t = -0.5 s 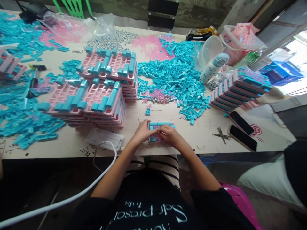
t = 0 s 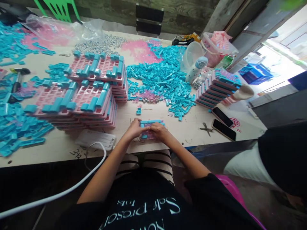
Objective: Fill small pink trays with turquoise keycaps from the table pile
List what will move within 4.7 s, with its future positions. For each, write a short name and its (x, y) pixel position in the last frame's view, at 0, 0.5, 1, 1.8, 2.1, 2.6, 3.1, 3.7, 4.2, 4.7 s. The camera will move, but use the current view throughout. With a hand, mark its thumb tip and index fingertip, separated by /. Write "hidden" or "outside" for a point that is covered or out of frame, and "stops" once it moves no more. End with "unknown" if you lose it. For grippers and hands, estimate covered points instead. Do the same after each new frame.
small pink tray with turquoise keycaps: (151, 130) (151, 131) (152, 132) (153, 133) (153, 133) (154, 133) (153, 132) (154, 133) (152, 131) (159, 130)
left hand: (149, 129)/(142, 121) (149, 129)/(142, 121) (148, 130)/(142, 122) (147, 128)/(142, 124) (150, 131)/(144, 123) (150, 131)/(144, 123) (149, 130)/(144, 124) (142, 124)/(142, 123) (146, 135)/(142, 131) unknown
right hand: (149, 130)/(149, 134) (150, 130)/(149, 132) (149, 130)/(148, 127) (148, 132)/(146, 124) (150, 131)/(146, 124) (149, 132)/(146, 124) (150, 132)/(148, 126) (151, 131)/(146, 122) (150, 133)/(150, 131) (158, 134)/(156, 130)

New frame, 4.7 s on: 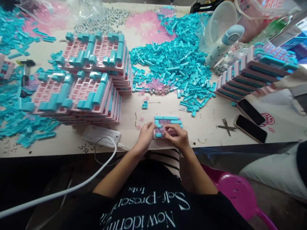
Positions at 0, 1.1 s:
right hand: (165, 132)/(163, 128) (162, 136)/(162, 138)

